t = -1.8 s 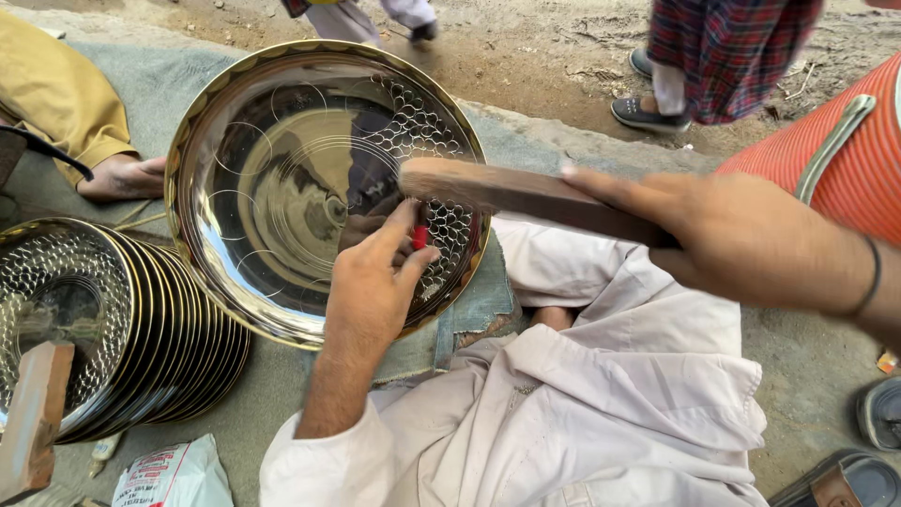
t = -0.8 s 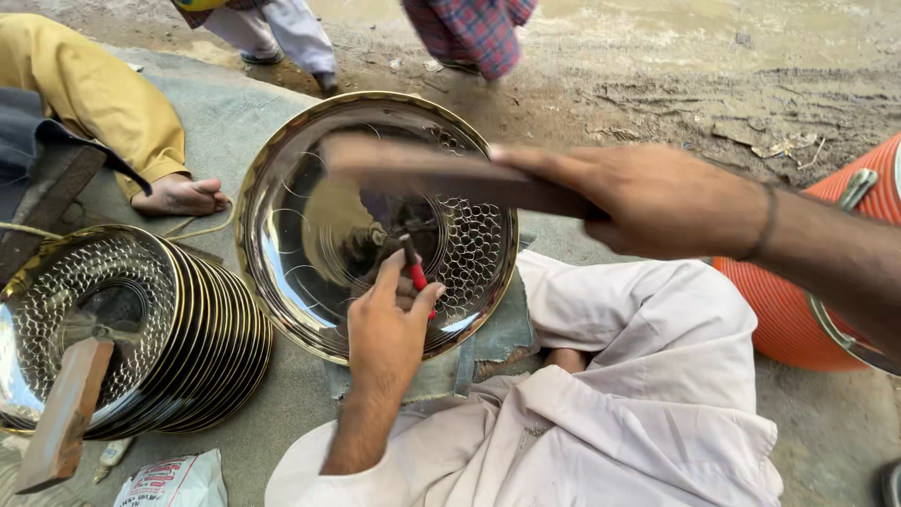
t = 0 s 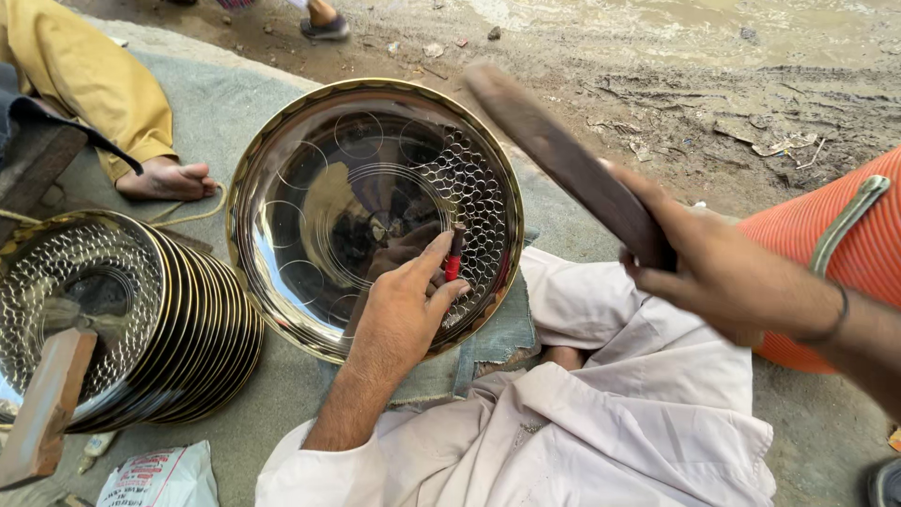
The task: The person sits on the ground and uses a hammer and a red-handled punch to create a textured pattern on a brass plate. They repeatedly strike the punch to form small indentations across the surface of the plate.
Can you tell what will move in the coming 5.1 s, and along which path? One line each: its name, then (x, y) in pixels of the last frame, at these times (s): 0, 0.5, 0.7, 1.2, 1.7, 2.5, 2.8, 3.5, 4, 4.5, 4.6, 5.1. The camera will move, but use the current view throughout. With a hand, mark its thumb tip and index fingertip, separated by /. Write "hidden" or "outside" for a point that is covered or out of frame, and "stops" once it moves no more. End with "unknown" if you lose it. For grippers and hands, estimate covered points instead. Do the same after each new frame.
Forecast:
wooden striking stick: (612, 204) (644, 383) (661, 366) (650, 378) (667, 342) (535, 182) (500, 189) (625, 341) (622, 343) (666, 329) (608, 349) (606, 297)
red-handled punch: (453, 262) (480, 312) (473, 288) (480, 316) (478, 290) (408, 278) (386, 287) (468, 298) (452, 300) (460, 307) (462, 311) (443, 296)
left hand: (465, 287)/(445, 233) (472, 328)/(497, 298) (475, 307)/(487, 265) (468, 332)/(495, 303) (472, 311)/(489, 266) (432, 297)/(401, 255) (415, 295)/(379, 282) (470, 322)/(485, 271) (462, 317)/(474, 272) (457, 329)/(476, 280) (458, 335)/(478, 291) (453, 317)/(453, 265)
right hand: (637, 274)/(589, 169) (639, 431)/(661, 354) (658, 425)/(684, 348) (642, 426)/(664, 353) (644, 409)/(675, 327) (581, 225)/(506, 147) (543, 198)/(422, 156) (637, 398)/(655, 314) (627, 397)/(641, 316) (629, 389)/(660, 310) (632, 399)/(649, 319) (622, 356)/(608, 271)

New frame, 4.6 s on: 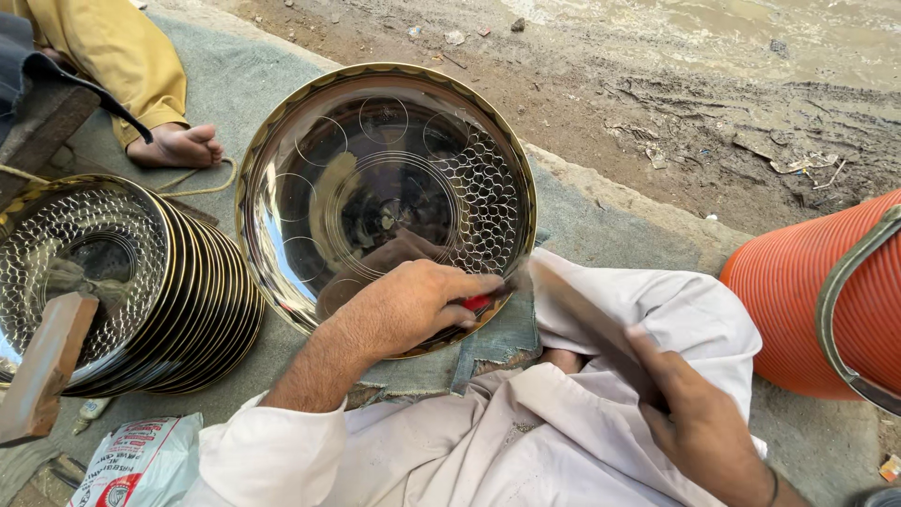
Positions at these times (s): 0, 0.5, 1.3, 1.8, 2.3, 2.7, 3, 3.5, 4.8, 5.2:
wooden striking stick: (619, 352) (626, 300) (502, 194) (626, 281) (608, 187) (492, 164) (540, 216) (586, 229) (653, 295) (625, 262)
red-handled punch: (480, 300) (463, 283) (357, 271) (387, 259) (420, 248) (425, 249) (444, 257) (449, 264) (480, 280) (422, 260)
left hand: (475, 324)/(498, 281) (471, 305)/(476, 252) (384, 275)/(352, 249) (409, 272)/(374, 231) (438, 269)/(412, 222) (445, 270)/(415, 217) (457, 283)/(437, 224) (454, 292)/(449, 232) (477, 299)/(492, 256) (440, 279)/(415, 236)
right hand: (638, 405)/(666, 327) (634, 361)/(631, 274) (515, 259)/(522, 165) (581, 332)/(588, 301) (596, 256)/(604, 201) (540, 223)/(509, 150) (586, 250)/(541, 191) (620, 295)/(602, 220) (674, 350)/(661, 254) (656, 313)/(631, 215)

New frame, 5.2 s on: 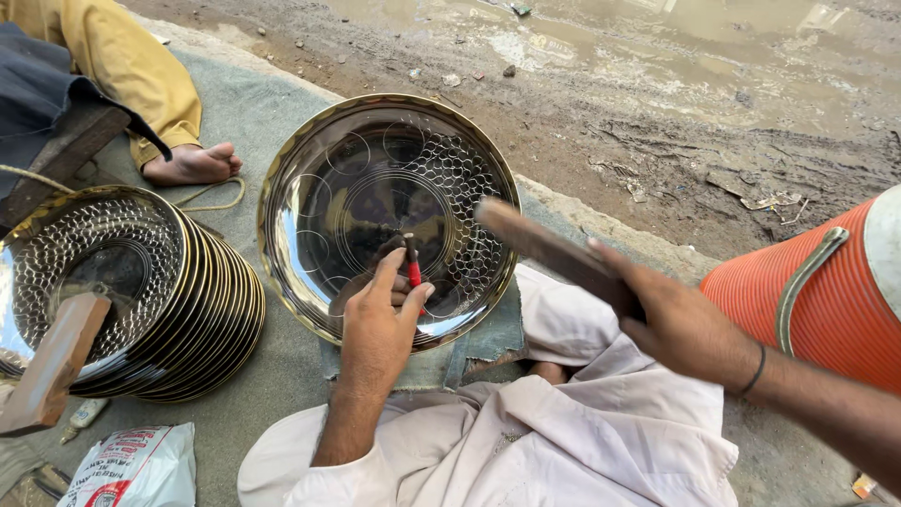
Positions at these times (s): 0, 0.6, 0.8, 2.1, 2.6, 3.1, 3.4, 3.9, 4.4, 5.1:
wooden striking stick: (591, 275) (472, 186) (421, 180) (505, 173) (513, 197) (565, 198) (484, 172) (507, 167) (594, 225) (496, 215)
red-handled punch: (414, 269) (391, 280) (389, 284) (409, 266) (402, 274) (417, 268) (401, 278) (401, 282) (453, 266) (387, 266)
left hand: (429, 286)/(408, 249) (416, 288)/(381, 268) (412, 289)/(381, 275) (425, 287)/(400, 255) (419, 292)/(394, 262) (435, 289)/(409, 253) (422, 287)/(393, 268) (422, 286)/(390, 267) (463, 288)/(449, 248) (408, 273)/(377, 240)
right hand: (620, 320)/(596, 233) (487, 189)/(415, 179) (463, 183)/(352, 143) (550, 199)/(469, 142) (564, 205)/(475, 175) (588, 213)/(506, 176) (506, 194)/(415, 145) (477, 181)/(407, 178) (605, 269)/(571, 192) (506, 264)/(512, 193)

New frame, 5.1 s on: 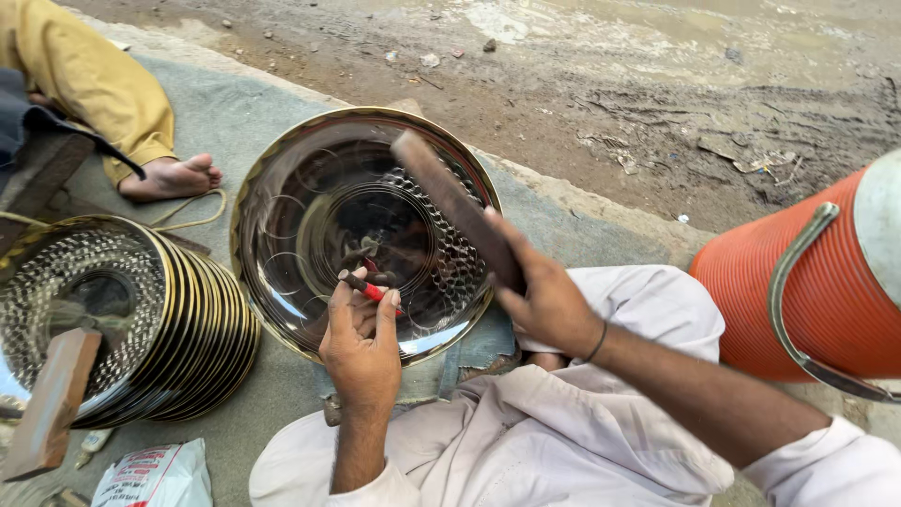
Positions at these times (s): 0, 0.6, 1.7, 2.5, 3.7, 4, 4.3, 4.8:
wooden striking stick: (479, 232) (523, 227) (444, 171) (490, 188) (459, 151) (448, 151) (503, 169) (652, 343)
red-handled punch: (372, 292) (387, 289) (374, 301) (381, 302) (381, 306) (378, 308) (417, 280) (463, 276)
left hand: (393, 297)/(359, 266) (402, 307)/(379, 265) (396, 310)/(364, 282) (402, 310)/(374, 288) (405, 305)/(377, 299) (401, 305)/(378, 301) (434, 290)/(415, 260) (466, 295)/(481, 251)
right hand: (491, 281)/(493, 209) (553, 275)/(516, 179) (477, 197)/(380, 140) (508, 196)/(425, 187) (473, 170)/(374, 173) (442, 177)/(374, 191) (552, 206)/(473, 152) (634, 379)/(652, 307)

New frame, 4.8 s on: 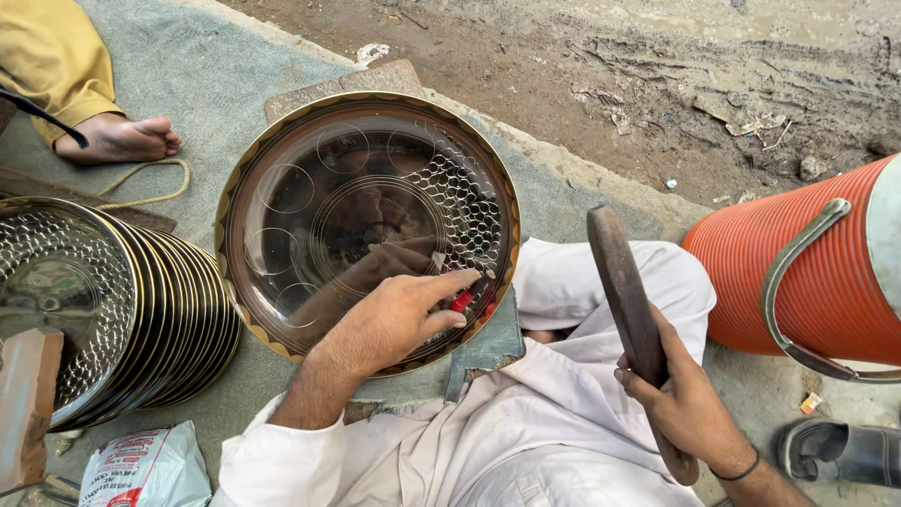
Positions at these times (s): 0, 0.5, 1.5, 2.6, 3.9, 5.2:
wooden striking stick: (641, 342) (597, 333) (596, 260) (600, 339) (601, 351) (558, 240)
red-handled punch: (462, 299) (440, 287) (445, 285) (464, 302) (481, 304) (408, 272)
left hand: (467, 321)/(479, 270) (450, 305)/(449, 254) (456, 304)/(442, 257) (465, 320)/(478, 280) (470, 322)/(492, 286) (424, 287)/(399, 242)
right hand: (622, 378)/(642, 306) (606, 375)/(597, 292) (620, 312)/(580, 217) (621, 383)/(606, 308) (610, 395)/(613, 324) (584, 245)/(523, 190)

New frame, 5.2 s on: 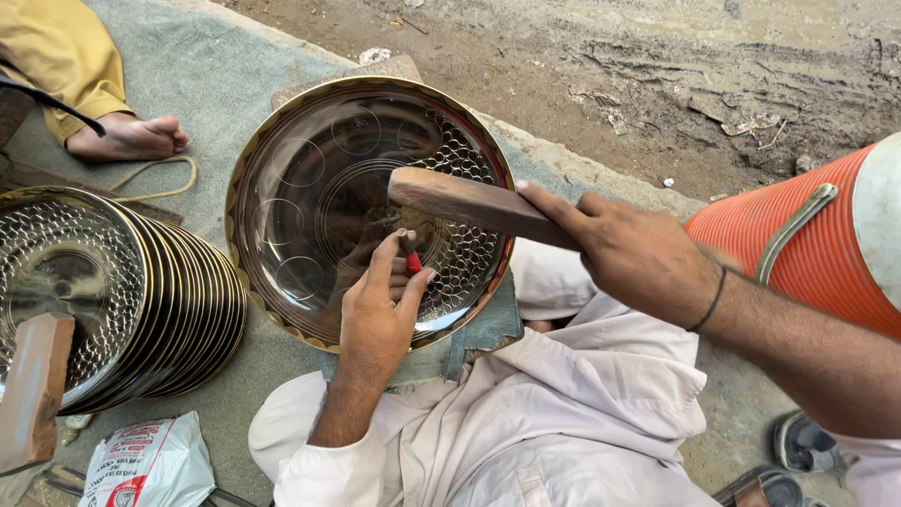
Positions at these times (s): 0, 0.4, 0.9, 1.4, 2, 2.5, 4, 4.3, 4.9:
wooden striking stick: (556, 225) (573, 221) (619, 323) (602, 287) (477, 192) (609, 225) (562, 197) (561, 195) (569, 223)
red-handled punch: (412, 259) (427, 256) (461, 265) (448, 260) (381, 278) (422, 257) (381, 266) (401, 244) (421, 242)
left hand: (428, 274)/(404, 231) (437, 272)/(422, 229) (455, 283)/(475, 244) (448, 275)/(455, 232) (402, 280)/(362, 262) (432, 270)/(417, 230) (400, 271)/(365, 242) (418, 260)/(395, 214) (429, 260)/(420, 214)
right hand: (581, 229)/(522, 178) (595, 267)/(565, 176) (610, 365)/(623, 290) (606, 322)/(611, 246) (515, 222)/(443, 135) (622, 246)/(555, 192) (562, 202)/(479, 164) (578, 252)/(560, 150) (595, 265)/(562, 187)

